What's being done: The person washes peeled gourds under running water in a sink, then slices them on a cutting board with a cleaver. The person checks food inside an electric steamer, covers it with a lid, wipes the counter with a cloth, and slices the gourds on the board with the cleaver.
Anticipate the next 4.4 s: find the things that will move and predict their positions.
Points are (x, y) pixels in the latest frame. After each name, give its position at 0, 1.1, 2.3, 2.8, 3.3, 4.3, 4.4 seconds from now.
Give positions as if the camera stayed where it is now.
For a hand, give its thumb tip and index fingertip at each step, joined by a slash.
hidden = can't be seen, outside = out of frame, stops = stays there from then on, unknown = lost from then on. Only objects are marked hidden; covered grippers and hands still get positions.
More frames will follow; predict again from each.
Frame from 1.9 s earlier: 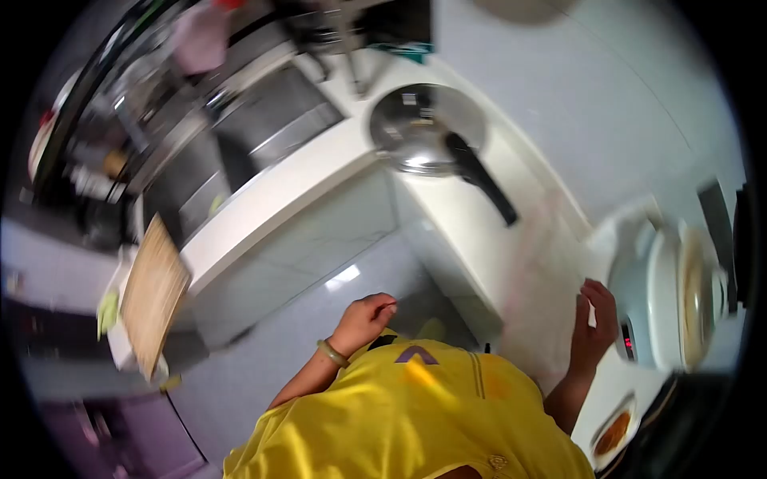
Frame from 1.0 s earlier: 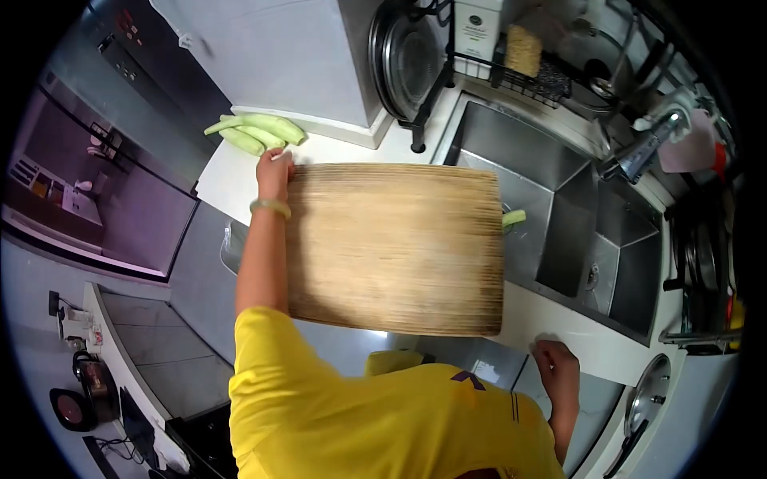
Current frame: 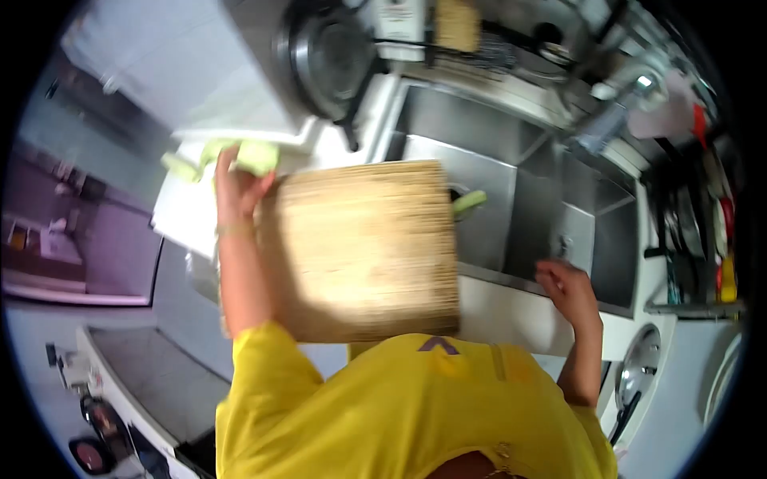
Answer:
short thick peeled gourd: (181, 168) (181, 168) (181, 168) (181, 168) (183, 168) (538, 187) (527, 190)
long curved tapered peeled gourd: (230, 156) (500, 184) (494, 205) (499, 204) (486, 217) (539, 179) (545, 175)
long pale peeled gourd: (252, 154) (514, 149) (514, 213) (505, 219) (501, 224) (553, 235) (553, 235)
left hand: (233, 145)/(251, 143) (538, 220)/(520, 181) (452, 193)/(448, 178) (225, 175)/(217, 175) (192, 161)/(189, 171) (531, 215)/(532, 195) (525, 214)/(528, 193)
right hand: (542, 278)/(542, 265) (524, 132)/(508, 126) (514, 163)/(511, 158) (535, 163)/(527, 163) (541, 163)/(528, 175) (547, 175)/(552, 150) (528, 171)/(537, 145)

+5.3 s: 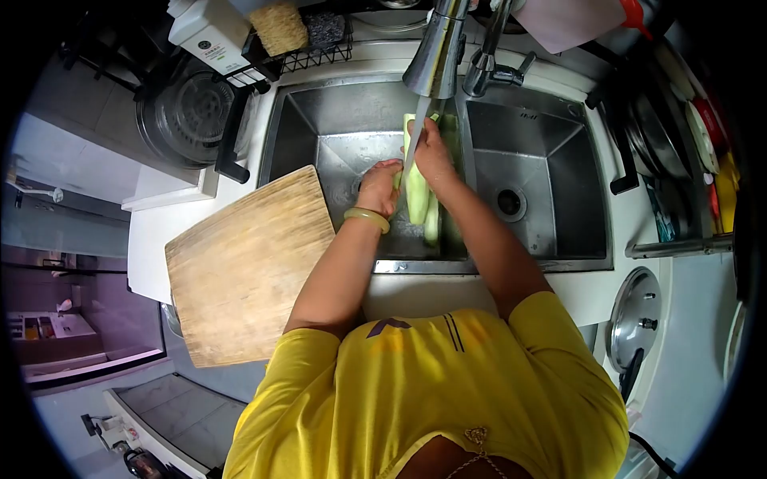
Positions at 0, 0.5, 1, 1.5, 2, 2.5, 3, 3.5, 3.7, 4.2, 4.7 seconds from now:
short thick peeled gourd: (416, 174) (413, 175) (394, 159) (396, 161) (391, 149) (397, 170) (414, 182) (374, 171) (331, 180) (247, 246) (245, 242)
long curved tapered peeled gourd: (423, 140) (423, 140) (423, 140) (423, 140) (423, 140) (423, 140) (423, 140) (423, 140) (423, 140) (405, 175) (385, 139)
left hand: (393, 156)/(402, 157) (393, 138)/(430, 154) (377, 152)/(409, 144) (380, 151)/(409, 145) (390, 144)/(405, 152) (408, 146)/(398, 146) (407, 124)/(414, 138) (383, 152)/(379, 156) (336, 158)/(332, 156) (254, 254)/(245, 211) (347, 203)/(320, 152)
right hand: (408, 126)/(415, 118) (396, 133)/(403, 112) (382, 187)/(393, 150) (382, 178)/(394, 147) (403, 179)/(412, 152) (410, 201)/(415, 173) (416, 165)/(397, 180) (367, 179)/(369, 159) (343, 192)/(337, 179) (384, 208)/(380, 208) (371, 153)/(379, 130)

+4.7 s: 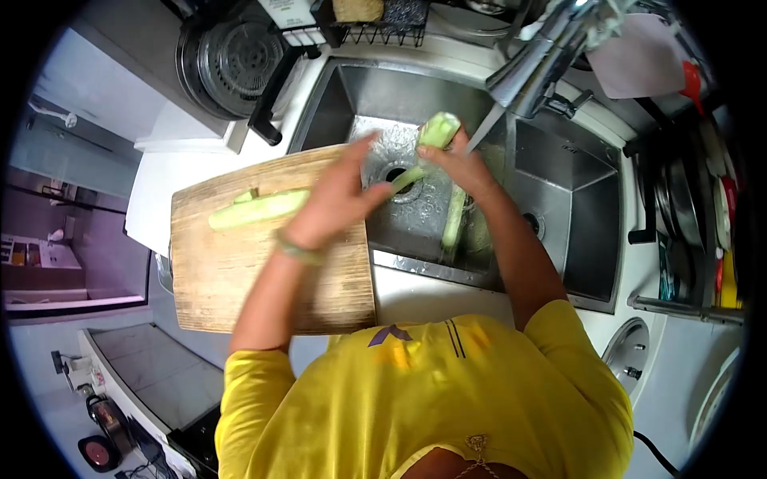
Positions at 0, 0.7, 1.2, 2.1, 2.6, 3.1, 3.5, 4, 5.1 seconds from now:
long curved tapered peeled gourd: (436, 137) (448, 155) (458, 168) (450, 167) (429, 166) (459, 176) (435, 144) (358, 95) (246, 260)
slender peeled gourd: (406, 178) (406, 178) (406, 178) (406, 178) (406, 178) (406, 178) (406, 178) (406, 178) (436, 164)
left hand: (393, 193)/(375, 132) (469, 169)/(468, 160) (457, 142)/(464, 182) (471, 186)/(468, 179) (409, 121)/(444, 135) (483, 186)/(480, 176) (446, 109)/(444, 120) (367, 16)/(367, 37) (437, 185)/(431, 182)
right hand: (420, 147)/(432, 125) (450, 120)/(457, 114) (463, 116)/(459, 122) (442, 133)/(457, 91) (427, 159)/(455, 118) (475, 84)/(449, 99) (436, 149)/(441, 142) (419, 196)/(416, 191) (441, 158)/(424, 155)

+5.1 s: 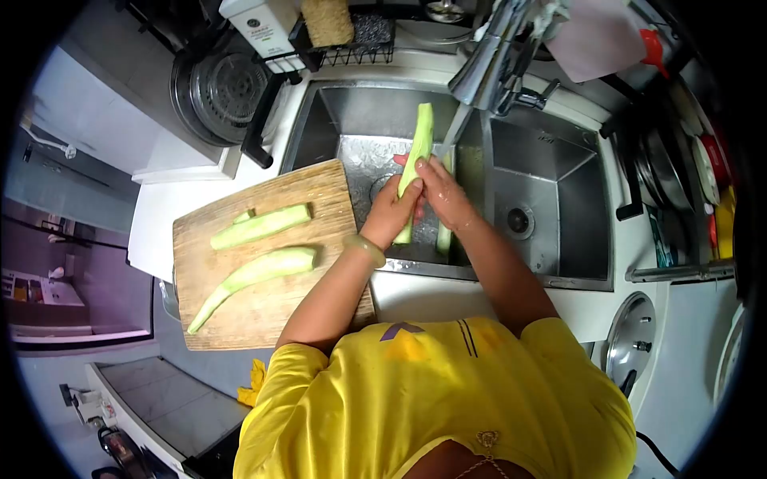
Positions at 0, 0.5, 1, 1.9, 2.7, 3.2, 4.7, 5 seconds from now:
slender peeled gourd: (416, 168) (437, 180) (448, 178) (301, 189) (258, 238) stops
long pale peeled gourd: (446, 204) (446, 204) (446, 204) (453, 197) (435, 167) (443, 164) (441, 173) (434, 173)
left hand: (419, 187)/(414, 185) (443, 159)/(452, 185) (452, 145)/(469, 171) (317, 195)/(325, 168) (453, 169)/(446, 164) (441, 143)/(446, 176) (453, 168)/(450, 159) (429, 155)/(444, 178)
right hand: (420, 161)/(404, 161) (447, 103)/(435, 114) (446, 117)/(444, 115) (434, 235)/(427, 224) (444, 138)/(448, 110) (442, 102)/(435, 120) (455, 129)/(451, 121) (450, 88)/(438, 91)

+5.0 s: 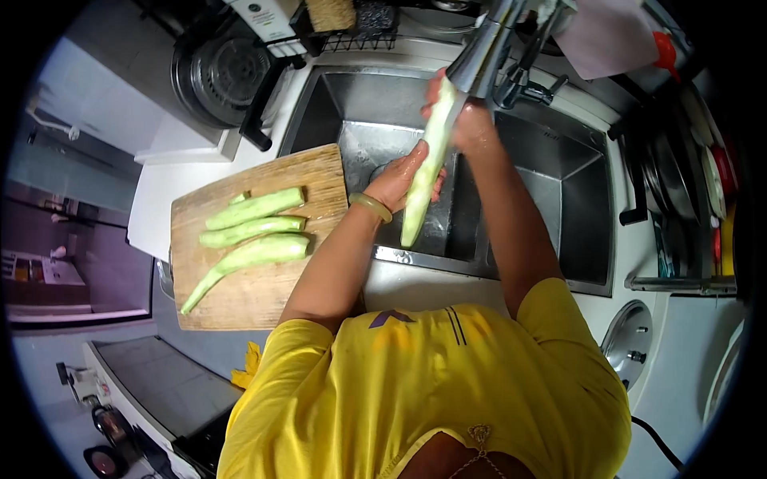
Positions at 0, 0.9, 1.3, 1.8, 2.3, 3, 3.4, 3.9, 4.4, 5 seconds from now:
wooden cutting board: (261, 242) (261, 242) (258, 249) (268, 228) stops
long pale peeled gourd: (430, 162) (431, 150) (433, 167) (427, 162) (413, 157) (424, 157) (419, 144) (472, 159) (296, 191) (248, 220)
left hand: (426, 143)/(441, 168) (416, 188)/(409, 153) (370, 283)/(372, 244) (314, 300)/(298, 259) (426, 140)/(414, 132) (448, 121)/(446, 114) (439, 150)/(437, 136) (465, 179)/(465, 158) (324, 220)/(329, 200) (229, 254)/(215, 211)
right hand: (450, 76)/(438, 78) (430, 129)/(422, 134) (426, 128)/(413, 148) (431, 125)/(407, 140) (414, 165)/(414, 141) (426, 203)/(426, 187) (540, 83)/(560, 90) (544, 88)/(559, 78) (431, 195)/(421, 158) unknown

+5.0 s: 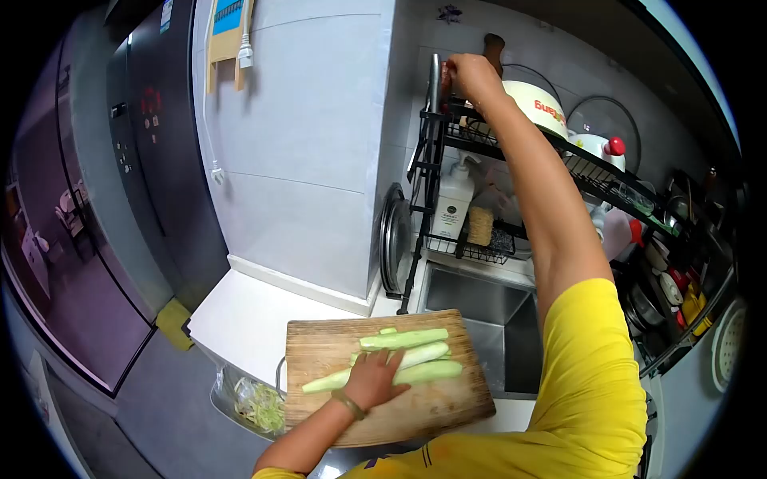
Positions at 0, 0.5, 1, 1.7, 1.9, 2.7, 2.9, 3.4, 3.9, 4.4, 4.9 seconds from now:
long curved tapered peeled gourd: (413, 375) (413, 375) (413, 375) (413, 375) (413, 375) (413, 375) (413, 375) (413, 375) (413, 375) (396, 364) (405, 394)
long pale peeled gourd: (378, 368) (380, 372) (379, 366) (386, 364) (386, 364) (386, 364) (386, 364) (386, 364) (388, 354) (401, 359) (401, 359)
cleaver with brown handle: (443, 105) (460, 83) (495, 192) (514, 345) (529, 331) (510, 334) (503, 336) (509, 348) (482, 365) (486, 370) (475, 389)
left hand: (407, 385)/(401, 350) (361, 397)/(358, 366) (415, 383)/(422, 355) (535, 350)/(531, 346) (547, 338)/(545, 332) (510, 342)/(520, 328) (502, 349)/(504, 335) (506, 379)/(501, 374) (389, 376)/(394, 344) (436, 386)/(443, 364) (448, 399)/(452, 383)
right hand: (451, 69)/(450, 68) (442, 36)/(447, 49) (572, 73)/(568, 80) (570, 305)/(566, 304) (568, 279)/(573, 289) (574, 274)/(574, 271) (568, 286)/(568, 285) (530, 353)/(522, 356) (509, 377)/(509, 385) (516, 390)/(514, 384) (520, 397)/(517, 391)

